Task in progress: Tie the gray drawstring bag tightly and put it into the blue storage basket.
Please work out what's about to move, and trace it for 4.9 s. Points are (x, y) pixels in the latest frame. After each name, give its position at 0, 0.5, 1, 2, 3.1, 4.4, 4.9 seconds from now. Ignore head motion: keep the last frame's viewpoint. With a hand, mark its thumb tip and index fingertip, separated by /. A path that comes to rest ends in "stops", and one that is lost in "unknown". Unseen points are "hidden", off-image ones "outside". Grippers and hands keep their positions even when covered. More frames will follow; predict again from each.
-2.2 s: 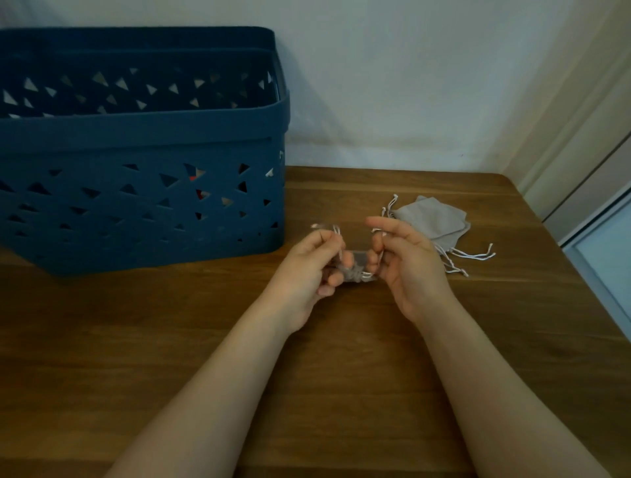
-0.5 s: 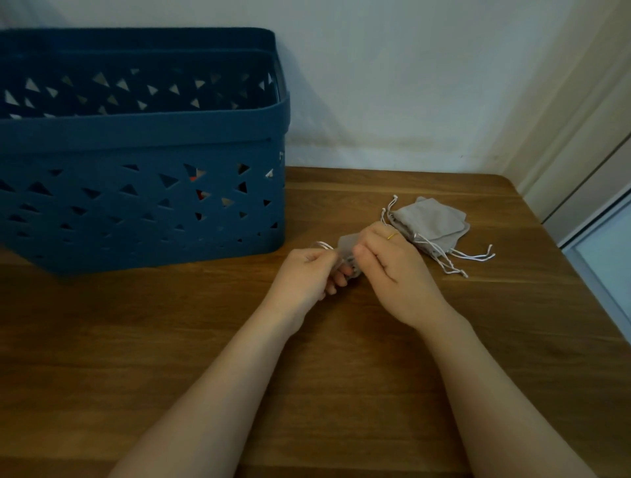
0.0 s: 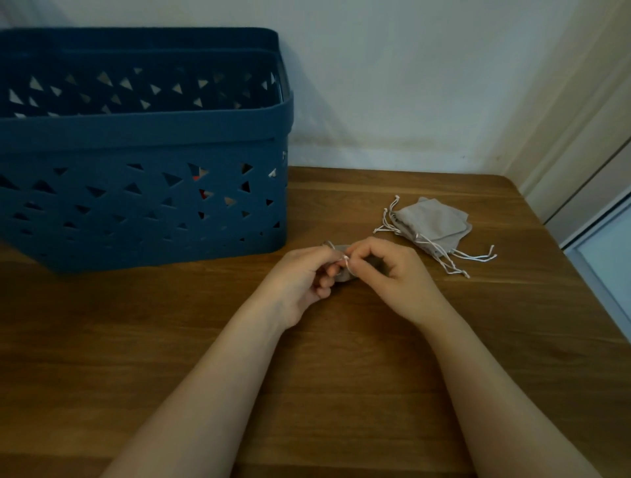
gray drawstring bag: (349, 264) (354, 267) (351, 281) (354, 267) (370, 292) (359, 286) (365, 280)
left hand: (345, 257)/(349, 261) (342, 250)/(351, 254) (343, 257)/(351, 251) (327, 227)/(329, 256) (369, 255)/(377, 253) (349, 242)/(359, 264) (350, 251)/(362, 266)
right hand: (347, 261)/(344, 268) (353, 250)/(345, 256) (347, 263)/(342, 266) (406, 216)/(416, 243) (355, 241)/(338, 246) (347, 259)/(342, 241) (351, 253)/(348, 257)

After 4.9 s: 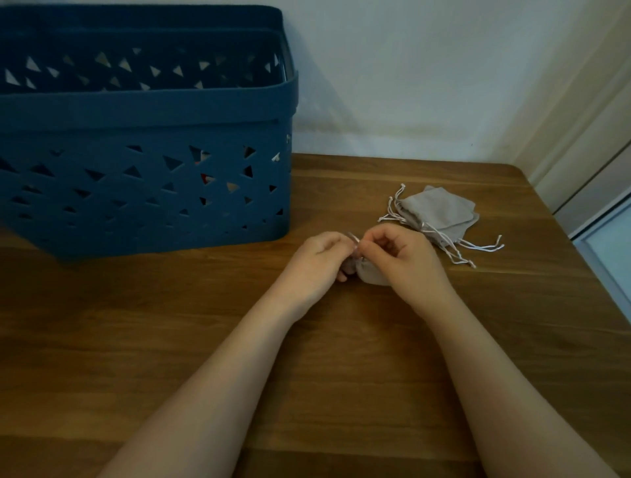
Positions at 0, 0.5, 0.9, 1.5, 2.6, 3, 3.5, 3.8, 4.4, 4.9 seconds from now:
gray drawstring bag: (370, 269) (363, 264) (363, 262) (367, 256) (387, 264) (376, 232) (337, 97) outside hidden hidden
gray drawstring bag: (439, 210) (439, 210) (439, 210) (439, 210) (439, 210) (439, 210) (439, 210) (439, 210) (439, 210) (453, 206)
left hand: (354, 239)/(367, 254) (359, 246)/(362, 245) (353, 250)/(360, 245) (367, 249)/(365, 244) (361, 250)/(356, 261) (340, 212)/(349, 225) (324, 117)/(339, 129) outside (386, 182)/(389, 201) (382, 217)/(389, 229)
right hand: (356, 242)/(353, 245) (360, 244)/(350, 239) (356, 253)/(349, 261) (366, 245)/(355, 255) (384, 237)/(387, 226) (367, 206)/(365, 204) (371, 18)/(359, 11) (331, 8)/outside (401, 185)/(390, 186) (406, 213)/(424, 212)

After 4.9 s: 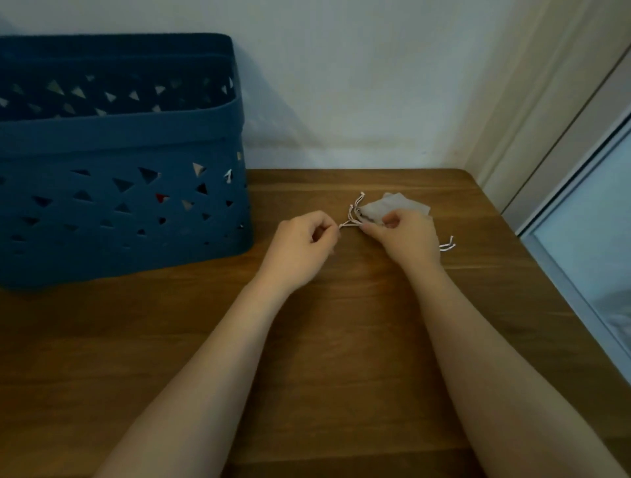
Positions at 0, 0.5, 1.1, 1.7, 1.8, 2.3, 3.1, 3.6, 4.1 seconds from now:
gray drawstring bag: (394, 209) (395, 190) (320, 248) (317, 236) (316, 234) (314, 265) (318, 270) (315, 276) (305, 268)
left hand: (338, 224)/(345, 235) (322, 225)/(328, 222) (300, 213)/(315, 223) (273, 211)/(273, 239) (274, 214)/(275, 234) (255, 205)/(274, 222) (314, 239)/(327, 253) (317, 253)/(315, 274) (300, 232)/(308, 262)
right hand: (365, 219)/(383, 218) (410, 186)/(405, 195) (329, 214)/(330, 226) (388, 174)/(387, 205) (392, 176)/(383, 194) (329, 207)/(320, 235) (320, 216)/(306, 224) (323, 213)/(312, 231) (305, 235)/(290, 218)

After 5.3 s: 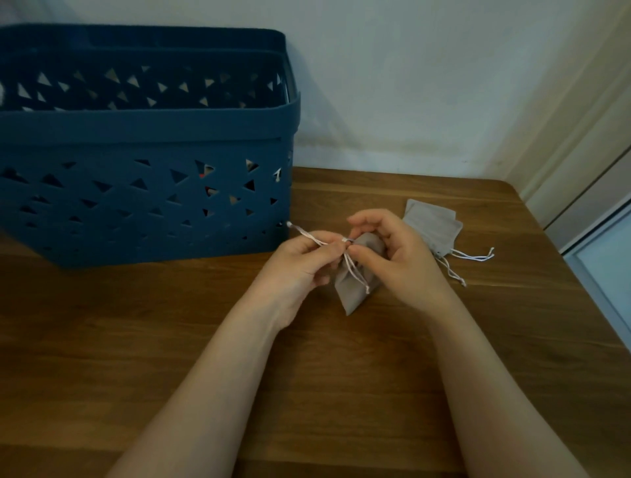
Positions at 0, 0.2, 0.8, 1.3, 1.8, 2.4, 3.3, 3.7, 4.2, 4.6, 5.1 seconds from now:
gray drawstring bag: (357, 274) (351, 278) (329, 297) (332, 220) (340, 257) (343, 267) (371, 278) (371, 286) (348, 276) (356, 271) (358, 278)
left hand: (344, 245)/(353, 246) (333, 243)/(339, 243) (340, 237)/(336, 236) (338, 227)/(341, 234) (312, 240)/(329, 243) (341, 233)/(336, 220) (356, 253)/(359, 281) (359, 261)/(366, 278) (348, 244)/(361, 268) (341, 240)/(360, 251) (342, 252)/(348, 246)
right hand: (346, 247)/(348, 216) (340, 249)/(345, 219) (337, 250)/(328, 251) (365, 235)/(361, 241) (422, 202)/(412, 219) (351, 237)/(342, 244) (382, 223)/(363, 215) (360, 219)/(339, 228) (349, 248)/(343, 226) (343, 244)/(340, 241) (348, 249)/(339, 244)

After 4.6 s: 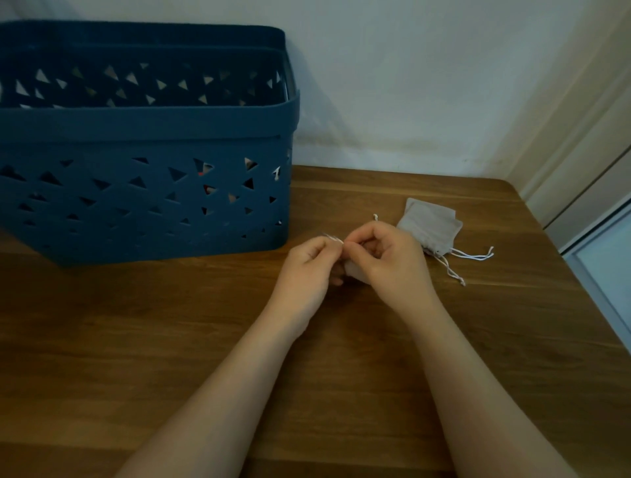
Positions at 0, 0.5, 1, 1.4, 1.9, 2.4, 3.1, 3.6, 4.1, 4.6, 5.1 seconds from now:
gray drawstring bag: (355, 270) (357, 277) (357, 283) (359, 278) (354, 268) (341, 270) (365, 142) (203, 35) hidden hidden hidden
gray drawstring bag: (430, 228) (430, 228) (430, 228) (430, 228) (430, 228) (430, 228) (430, 228) (430, 228) (430, 228) (443, 226) (376, 238)
left hand: (341, 239)/(359, 250) (342, 251)/(347, 245) (336, 247)/(342, 241) (345, 253)/(349, 244) (325, 244)/(331, 253) (330, 244)/(338, 260) (336, 163)/(344, 179) (204, 23)/(212, 4) (333, 141)/(354, 147) (380, 214)/(397, 221) (353, 239)/(354, 214)
right hand: (342, 242)/(339, 240) (347, 248)/(338, 242) (342, 249)/(331, 257) (349, 248)/(333, 247) (357, 243)/(358, 235) (345, 252)/(337, 254) (347, 174)/(350, 156) (222, 55)/(224, 64) (386, 163)/(381, 163) (423, 229)/(420, 231) (372, 230)/(365, 222)

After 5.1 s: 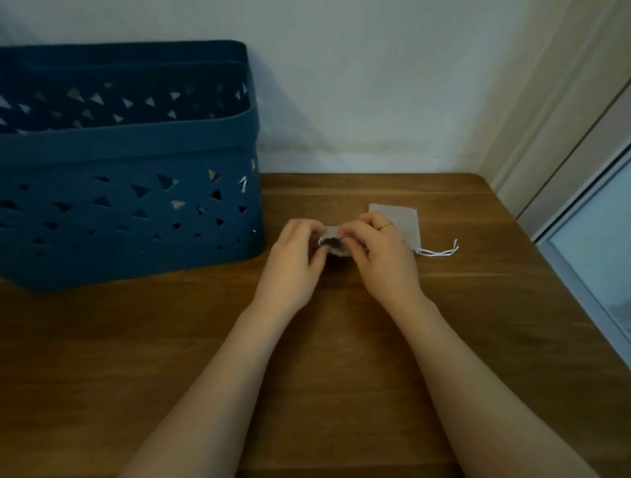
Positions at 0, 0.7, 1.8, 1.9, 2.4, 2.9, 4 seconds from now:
gray drawstring bag: (337, 241) (336, 264) (338, 253) (338, 259) (333, 261) (335, 267) (313, 254)
left hand: (327, 244)/(326, 219) (316, 235)/(317, 266) (284, 223)/(306, 241) (292, 222)/(324, 237) (333, 243)/(322, 216) (328, 251)/(343, 263) (318, 246)/(335, 262)
right hand: (345, 234)/(338, 226) (355, 246)/(367, 269) (353, 232)/(345, 257) (337, 244)/(331, 262) (337, 245)/(328, 258) (347, 242)/(335, 249) (330, 257)/(323, 263)

